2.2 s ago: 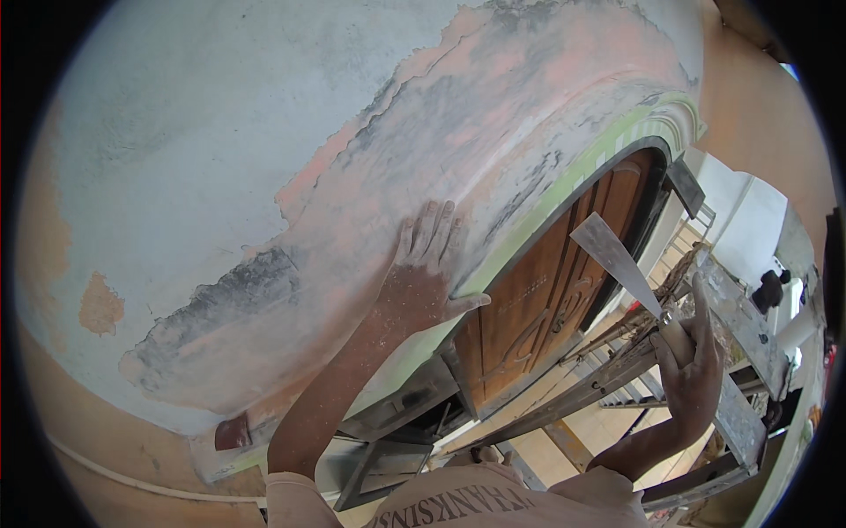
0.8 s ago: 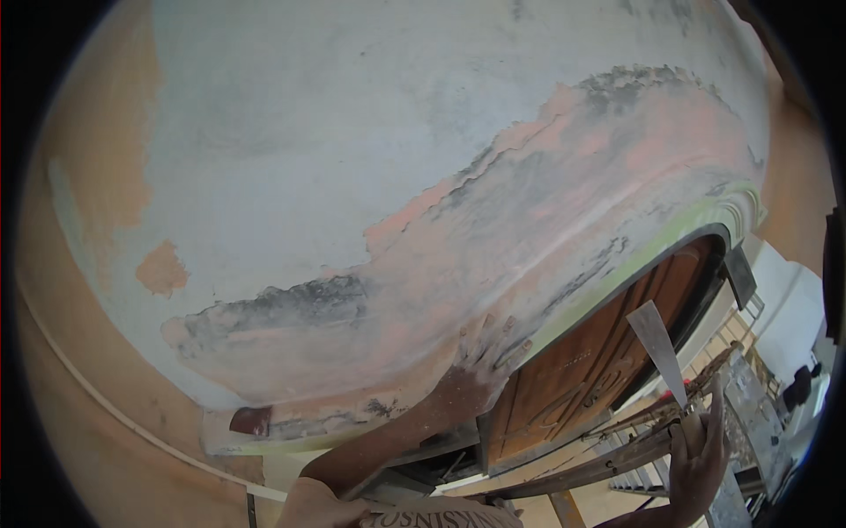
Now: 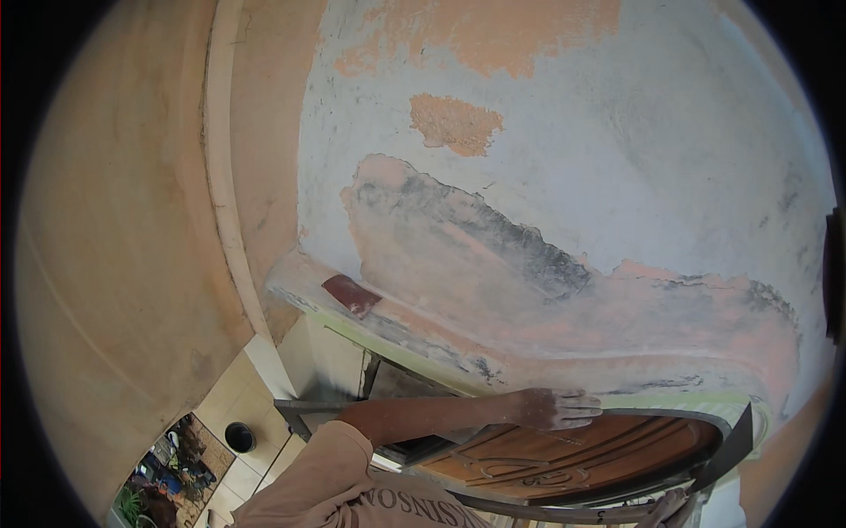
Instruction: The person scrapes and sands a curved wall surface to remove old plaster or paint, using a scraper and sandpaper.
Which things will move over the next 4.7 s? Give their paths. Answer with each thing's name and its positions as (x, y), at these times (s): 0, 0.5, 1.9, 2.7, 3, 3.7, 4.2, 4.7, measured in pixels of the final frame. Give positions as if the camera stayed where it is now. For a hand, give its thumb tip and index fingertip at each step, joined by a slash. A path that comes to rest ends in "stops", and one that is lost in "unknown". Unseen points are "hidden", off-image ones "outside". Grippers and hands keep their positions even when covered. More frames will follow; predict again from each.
metal scraper with wooden handle: hidden hidden (606, 335) (576, 257) (572, 248) (551, 228) (522, 228) (513, 247)
left hand: (567, 422)/(590, 419) (558, 419)/(583, 421) (532, 378)/(532, 371) (536, 255)/(539, 180) (533, 256)/(540, 188) (502, 231)/(508, 194) (485, 186)/(480, 166) (481, 194)/(477, 199)
right hand: (672, 492)/(694, 489) (686, 480)/(704, 467) (594, 398)/(597, 369) (559, 316)/(561, 289) (554, 310)/(565, 276) (541, 289)/(561, 252) (520, 295)/(536, 249) (517, 313)/(525, 259)

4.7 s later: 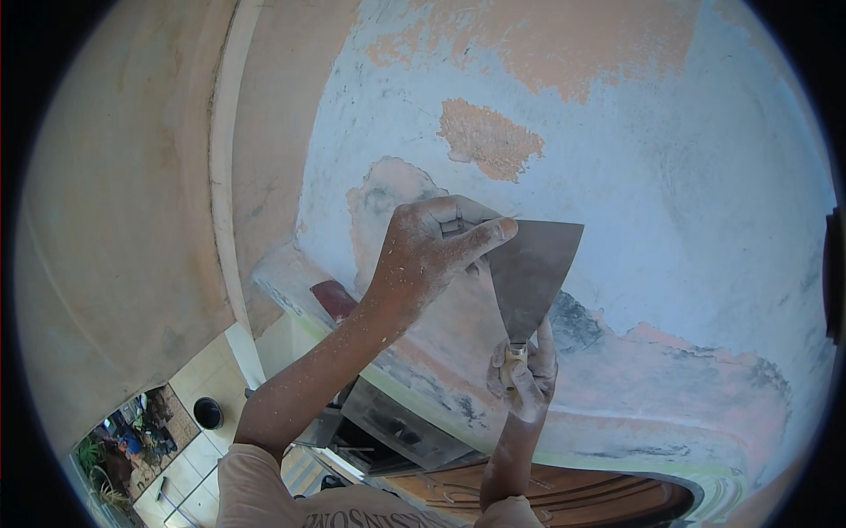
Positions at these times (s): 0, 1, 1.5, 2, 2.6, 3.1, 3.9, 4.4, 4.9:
metal scraper with wooden handle: (527, 288) (538, 291) (534, 287) (536, 288) (524, 283) (526, 278) (532, 259) (536, 260) (539, 251)
left hand: (508, 226)/(499, 229) (535, 224)/(540, 196) (504, 222)/(496, 213) (510, 215)/(515, 219) (482, 204)/(482, 206) (492, 267)/(517, 244) (519, 274)/(525, 225) (523, 276)/(529, 226) (527, 271)/(531, 221)
right hand: (518, 363)/(537, 303) (534, 362)/(551, 303) (531, 360)/(544, 301) (535, 361)/(539, 303) (525, 355)/(538, 300) (519, 338)/(538, 295) (523, 327)/(541, 285) (527, 327)/(546, 288) (533, 322)/(552, 284)

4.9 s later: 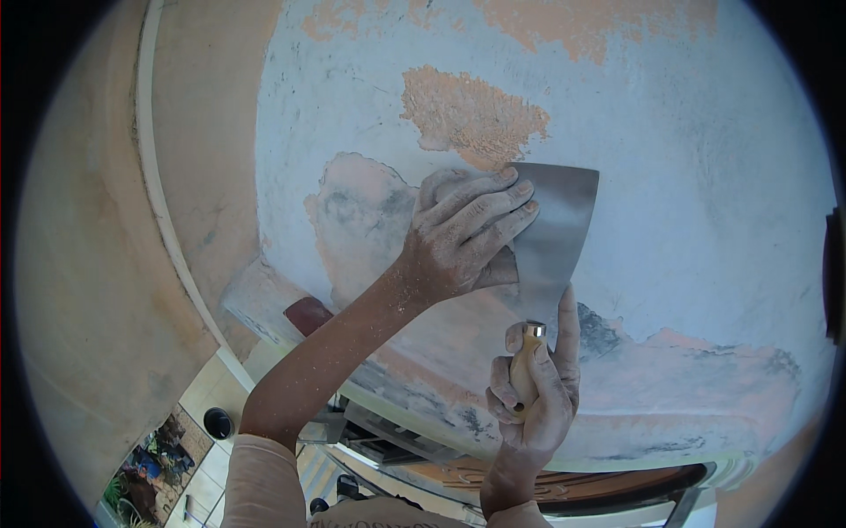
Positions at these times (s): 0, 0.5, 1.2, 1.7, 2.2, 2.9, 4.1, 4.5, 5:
metal scraper with wooden handle: (546, 255) (553, 256) (551, 255) (555, 259) (552, 251) (549, 251) (559, 255) (560, 256) (563, 244)
left hand: (532, 279)/(535, 219) (539, 277)/(535, 217) (533, 268)/(535, 219) (529, 255)/(537, 215) (523, 241)/(538, 204) (517, 231)/(536, 200) (544, 272)/(546, 203) (548, 278)/(547, 207) (548, 262)/(548, 194)
right hand: (543, 347)/(562, 291) (555, 354)/(569, 293) (549, 363)/(564, 292) (550, 361)/(567, 294) (553, 355)/(569, 289) (545, 359)/(561, 292) (549, 360)/(565, 295) (552, 366)/(567, 299) (547, 354)/(566, 288)

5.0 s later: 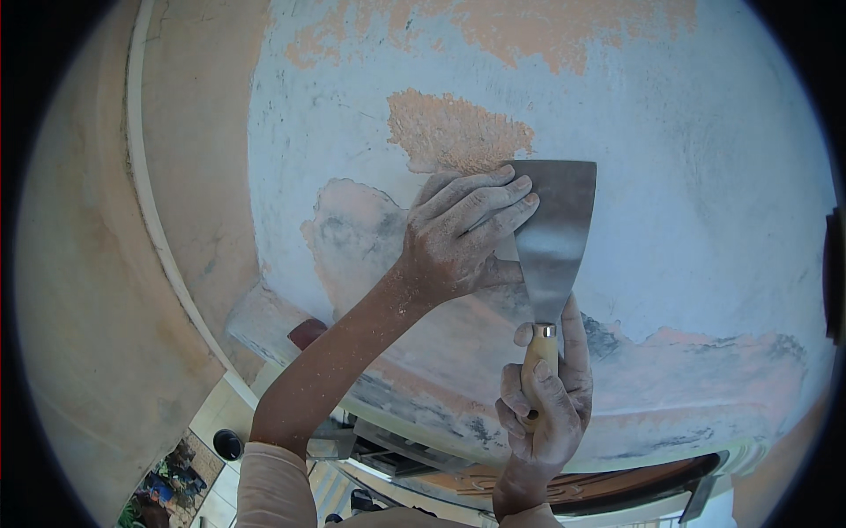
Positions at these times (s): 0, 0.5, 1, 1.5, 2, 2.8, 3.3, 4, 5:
metal scraper with wooden handle: (550, 255) (551, 257) (555, 257) (556, 252) (566, 241) (575, 232) (573, 225) (567, 215) hidden
left hand: (537, 273)/(531, 207) (539, 279)/(533, 215) (549, 268)/(537, 208) (552, 271)/(534, 206) (554, 255)/(543, 197) (559, 235)/(549, 185) (550, 222)/(550, 176) (543, 218)/(545, 175) (528, 201)/(544, 169)
right hand: (541, 364)/(557, 297) (544, 362)/(561, 298) (552, 361)/(565, 298) (558, 360)/(566, 296) (571, 352)/(577, 287) (581, 349)/(587, 283) (586, 340)/(589, 274) (579, 334)/(584, 265) unknown

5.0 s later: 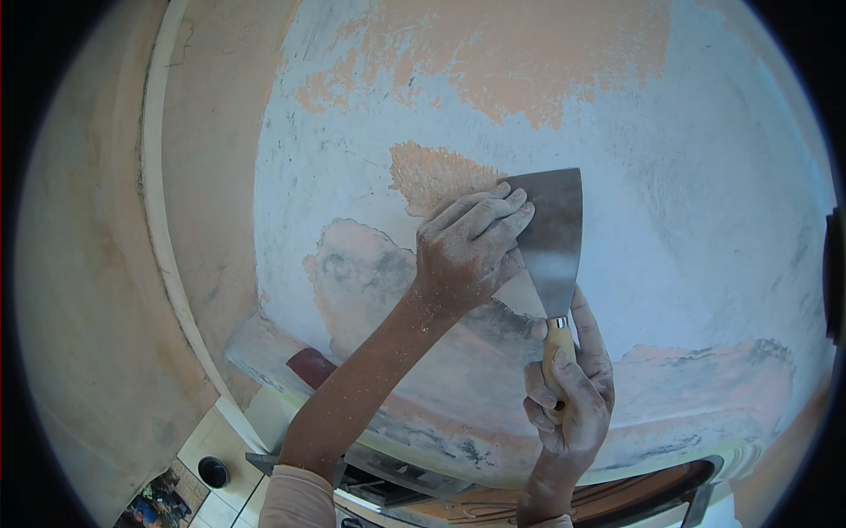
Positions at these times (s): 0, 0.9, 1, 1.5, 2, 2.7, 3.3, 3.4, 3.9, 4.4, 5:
metal scraper with wooden handle: hidden (548, 275) (548, 278) (545, 277) (542, 272) (541, 263) (548, 279) (546, 268) (552, 256) (559, 261) (562, 261)
left hand: (515, 240)/(529, 211) (518, 260)/(526, 231) (515, 257)/(523, 228) (508, 249)/(518, 222) (501, 246)/(519, 220) (501, 239)/(522, 217) (506, 251)/(523, 227) (505, 246)/(524, 222) (512, 234)/(530, 210) (519, 238)/(538, 210) (520, 235)/(538, 209)

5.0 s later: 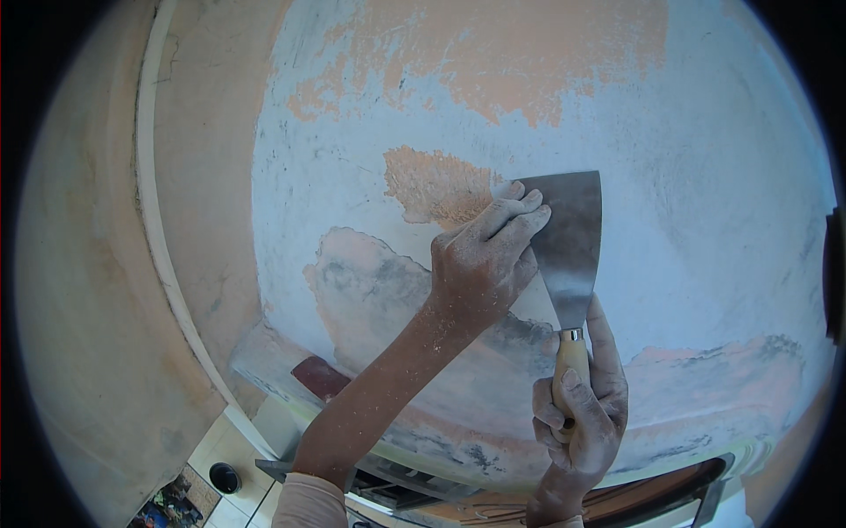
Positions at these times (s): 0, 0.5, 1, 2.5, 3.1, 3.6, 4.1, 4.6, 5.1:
metal scraper with wooden handle: (567, 264) (557, 253) (552, 248) (558, 269) (570, 307) (519, 312) (510, 318) (510, 304) (515, 294)
left hand: (523, 238)/(541, 211) (513, 230)/(532, 207) (510, 226)/(527, 202) (507, 233)/(526, 212) (456, 312)/(454, 262) (488, 334)/(507, 289) (496, 339)/(505, 288) (500, 337)/(501, 266) (505, 327)/(500, 258)
right hand: (577, 367)/(587, 305) (561, 365)/(572, 302) (563, 358)/(571, 295) (564, 362)/(574, 299) (545, 395)/(567, 339) (506, 398)/(532, 337) (511, 397)/(514, 342) (513, 388)/(520, 335) (521, 383)/(530, 331)

